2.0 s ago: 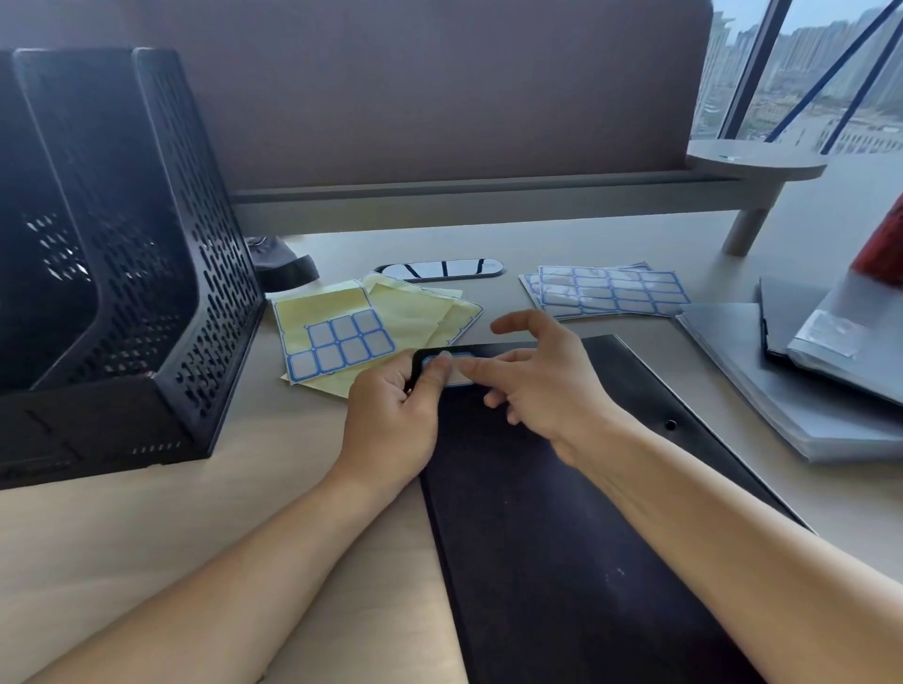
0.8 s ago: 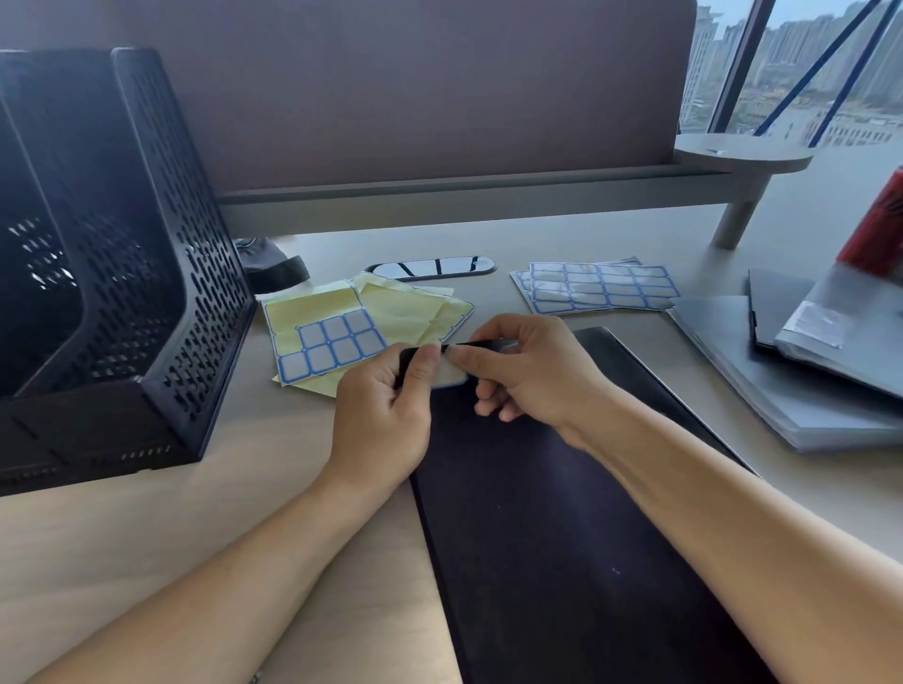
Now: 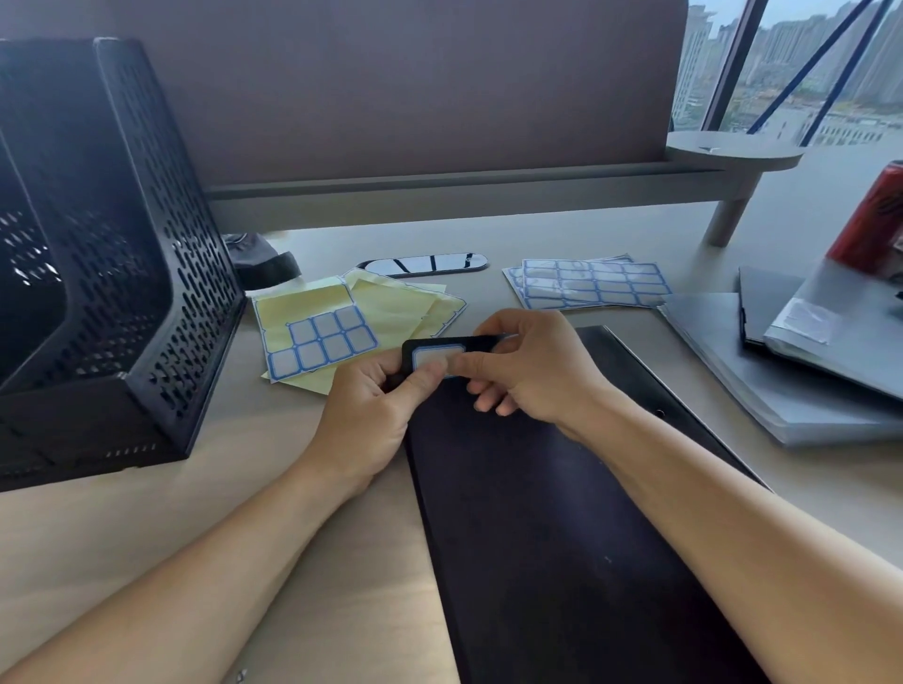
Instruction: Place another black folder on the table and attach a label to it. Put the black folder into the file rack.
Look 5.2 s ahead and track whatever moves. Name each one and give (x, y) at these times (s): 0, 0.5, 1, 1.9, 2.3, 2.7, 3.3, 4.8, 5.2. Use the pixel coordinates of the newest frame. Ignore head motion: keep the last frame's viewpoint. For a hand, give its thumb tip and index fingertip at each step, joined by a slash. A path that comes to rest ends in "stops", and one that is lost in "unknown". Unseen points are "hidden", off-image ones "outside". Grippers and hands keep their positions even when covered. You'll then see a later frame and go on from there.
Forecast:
black folder: (576, 508) (582, 518) (583, 528) (610, 397) (498, 340) outside hidden hidden hidden
blue-bordered white label: (437, 358) (444, 361) (431, 345) (454, 177) (338, 13) hidden hidden hidden hidden
left hand: (441, 361)/(464, 347) (435, 345)/(429, 398) (415, 319)/(404, 386) (481, 338)/(502, 318) (345, 255)/(368, 224) unknown
right hand: (443, 358)/(465, 350) (445, 336)/(466, 352) (454, 339)/(481, 290) (734, 278)/(723, 287) (538, 301)/(571, 200) outside outside (415, 286)/(422, 299) (892, 417)/outside

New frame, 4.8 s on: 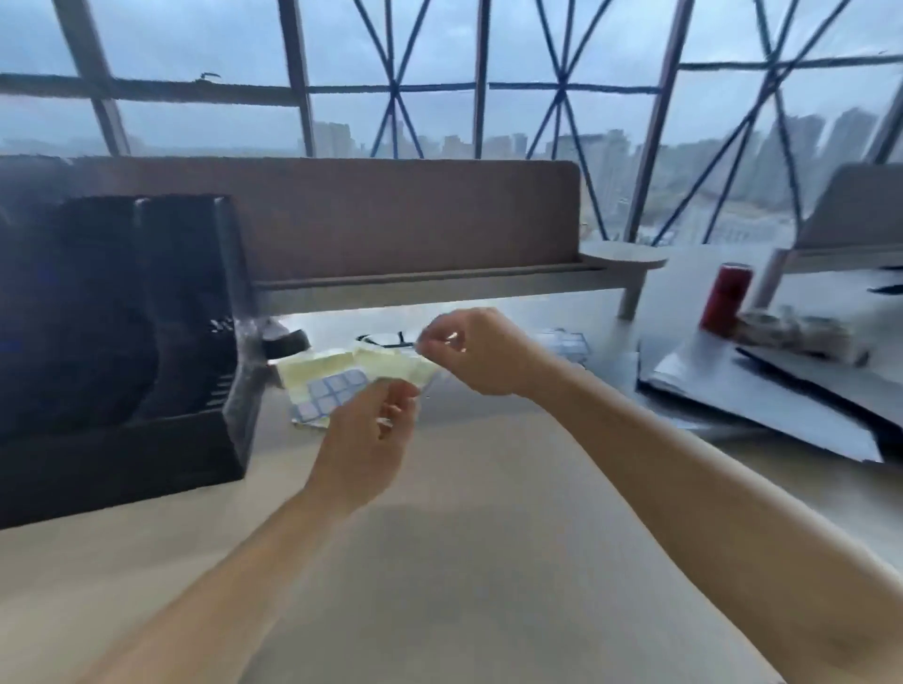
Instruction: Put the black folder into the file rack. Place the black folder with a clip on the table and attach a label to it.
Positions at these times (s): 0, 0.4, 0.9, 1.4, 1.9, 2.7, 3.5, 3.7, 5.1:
black folder with metal clip: (840, 386) (840, 386) outside outside (749, 256) (472, 506) (504, 494) stops
yellow sheet of blue-bordered labels: (327, 386) (327, 386) (327, 386) (327, 386) (327, 386) (327, 386) (333, 381) (338, 386) (452, 343)
left hand: (412, 403)/(421, 402) (617, 459)/(611, 441) (645, 456)/(623, 419) (633, 455)/(617, 420) (541, 320)/(505, 314) (410, 445)/(396, 451) (343, 400)/(313, 395) (344, 405)/(324, 398) (436, 364)/(437, 312)
right hand: (421, 344)/(424, 353) (720, 422)/(735, 391) (790, 426)/(830, 417) (853, 449)/(828, 433) (703, 297)/(681, 258) (437, 436)/(434, 396) (460, 442)/(459, 417) (459, 442)/(458, 418) (464, 324)/(467, 303)

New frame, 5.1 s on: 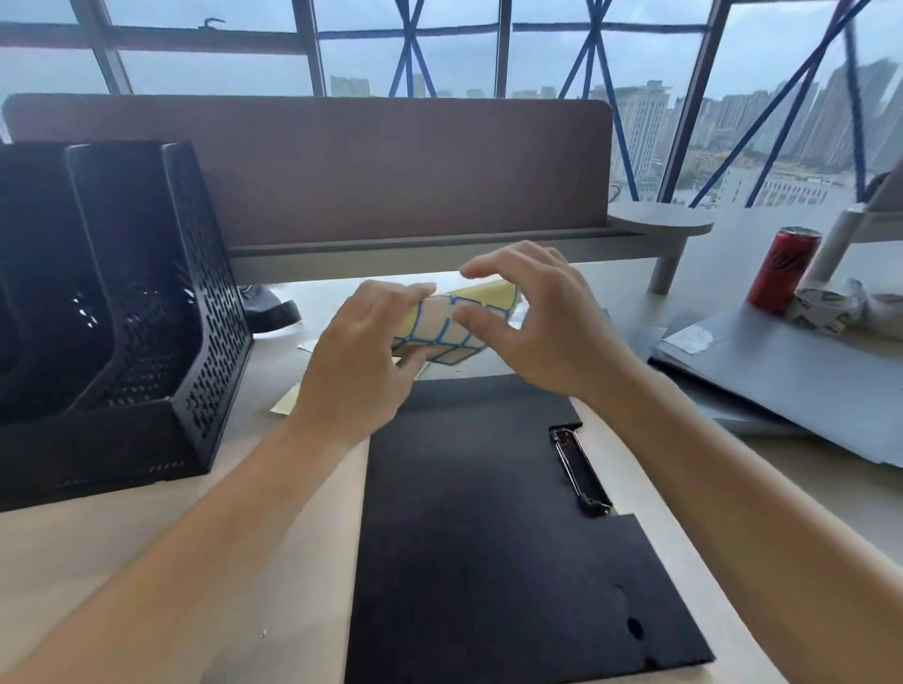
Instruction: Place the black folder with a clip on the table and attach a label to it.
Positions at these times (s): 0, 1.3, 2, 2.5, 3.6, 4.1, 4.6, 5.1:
yellow sheet of blue-bordered labels: (449, 324) (459, 362) (458, 358) (448, 355) (394, 338) (334, 386) (308, 375) (308, 375)
blue-bordered white label: hidden (430, 330) (444, 327) (432, 331) (447, 311) (441, 393) (482, 393) (493, 392)
left hand: (425, 351)/(426, 287) (431, 285)/(446, 322) (420, 281)/(433, 320) (403, 287)/(398, 351) (347, 296)/(349, 294) (291, 386)/(287, 334) (388, 396)/(373, 387) (435, 423)/(406, 381)
right hand: (455, 305)/(461, 277) (448, 310)/(446, 293) (448, 300)/(444, 292) (438, 311)/(435, 312) (461, 310)/(464, 301) (450, 390)/(450, 385) (486, 397)/(487, 387) (504, 394)/(505, 384)

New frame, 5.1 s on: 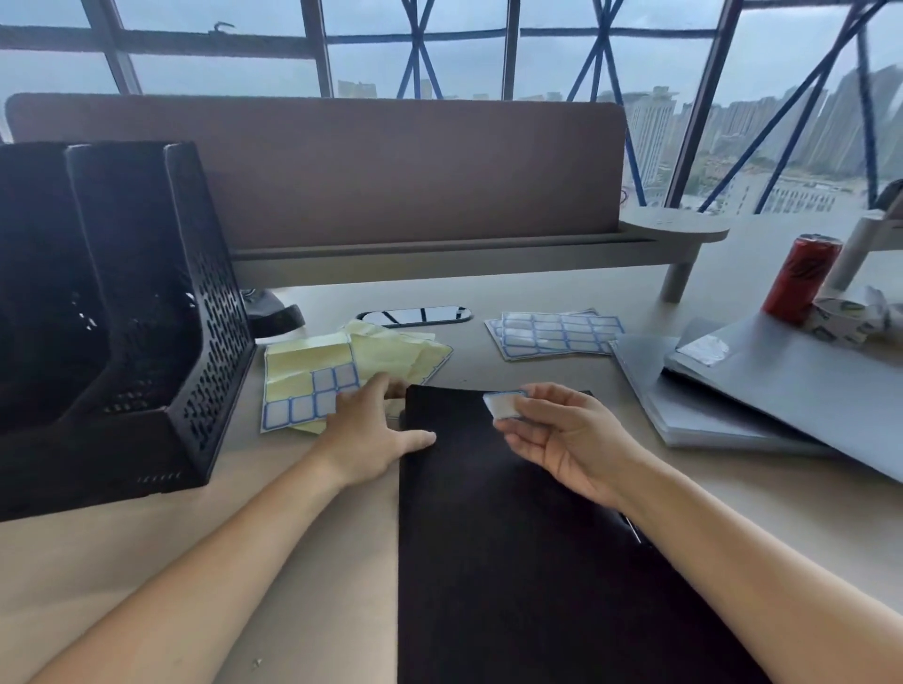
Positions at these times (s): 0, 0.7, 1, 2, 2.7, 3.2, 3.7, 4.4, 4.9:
black folder with metal clip: (543, 536) (511, 487) (506, 453) (495, 450) (495, 447) (494, 450) (484, 447) (491, 459) (487, 459)
blue-bordered white label: (504, 405) (442, 385) (450, 384) (440, 381) (442, 379) (440, 378) (433, 378) (428, 388) (432, 392)
left hand: (442, 435)/(411, 391) (438, 438)/(442, 385) (434, 391)/(450, 382) (424, 387)/(432, 380) (435, 381)/(436, 377) (428, 381)/(436, 375) (429, 364)/(424, 390) (429, 359)/(443, 390) (423, 365)/(404, 417)
right hand: (515, 407)/(516, 396) (432, 381)/(458, 377) (448, 379)/(464, 381) (440, 373)/(453, 378) (440, 371)/(455, 378) (440, 372)/(451, 376) (431, 370)/(448, 378) (427, 381)/(436, 383) (436, 382)/(443, 385)

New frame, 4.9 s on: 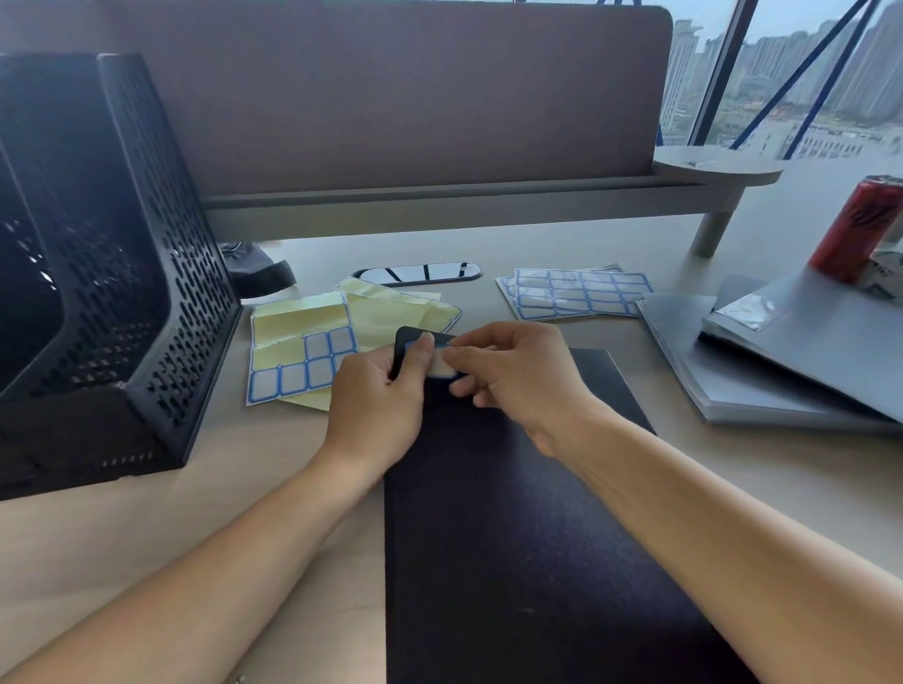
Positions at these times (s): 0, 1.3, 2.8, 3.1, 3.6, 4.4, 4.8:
black folder with metal clip: (536, 501) (551, 495) (555, 498) (563, 498) (559, 512) (536, 465) (553, 371)
blue-bordered white label: (439, 362) (450, 348) (444, 355) (449, 354) (453, 365) (382, 275) (416, 163)
left hand: (427, 330)/(406, 392) (438, 316)/(411, 387) (448, 331)/(442, 380) (445, 350)/(471, 362) (433, 336)/(409, 399) (352, 254)/(348, 324) (417, 297)/(424, 244)
right hand: (443, 350)/(451, 354) (449, 323)/(470, 328) (444, 378)/(467, 334) (448, 364)/(481, 340) (451, 339)/(487, 350) (615, 300)/(599, 331) (699, 215)/(673, 228)

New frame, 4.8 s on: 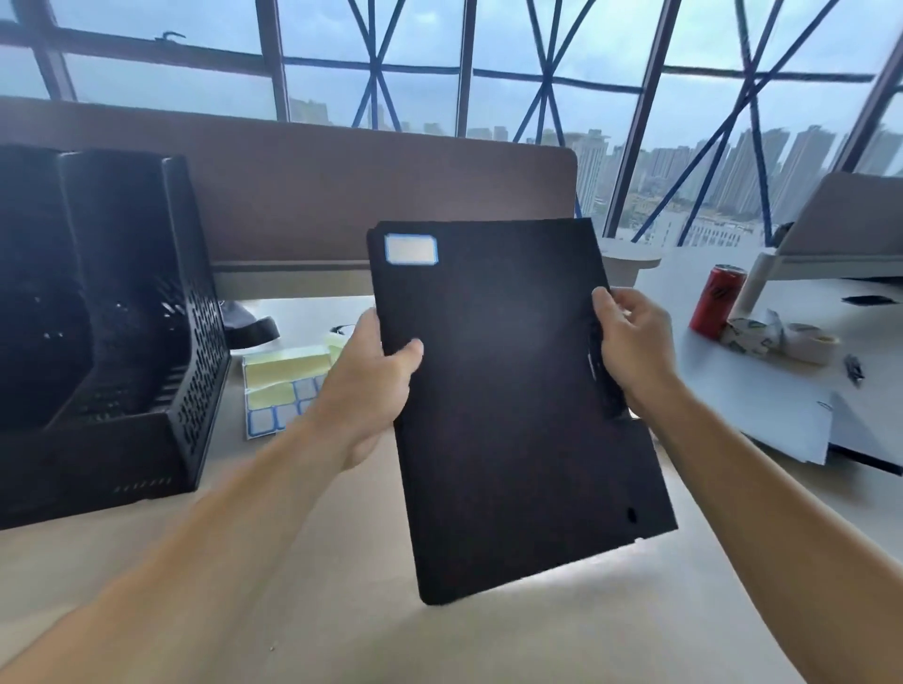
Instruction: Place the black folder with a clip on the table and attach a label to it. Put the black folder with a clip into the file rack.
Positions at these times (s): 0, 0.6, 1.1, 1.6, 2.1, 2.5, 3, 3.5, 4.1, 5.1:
black folder with metal clip: (508, 395) (289, 270) outside outside outside outside outside outside hidden hidden
blue-bordered white label: (411, 250) (186, 54) hidden hidden outside outside outside outside hidden hidden
translucent grey folder: (755, 392) (755, 392) (755, 392) (755, 392) (755, 392) (755, 392) (755, 392) (755, 392) (755, 392) (689, 389)
left hand: (413, 341)/(417, 304) (221, 242)/(194, 154) unknown
right hand: (596, 290)/(582, 297) (289, 280)/(312, 174) outside outside outside outside outside outside (553, 363)/(560, 383) (722, 458)/(716, 394)

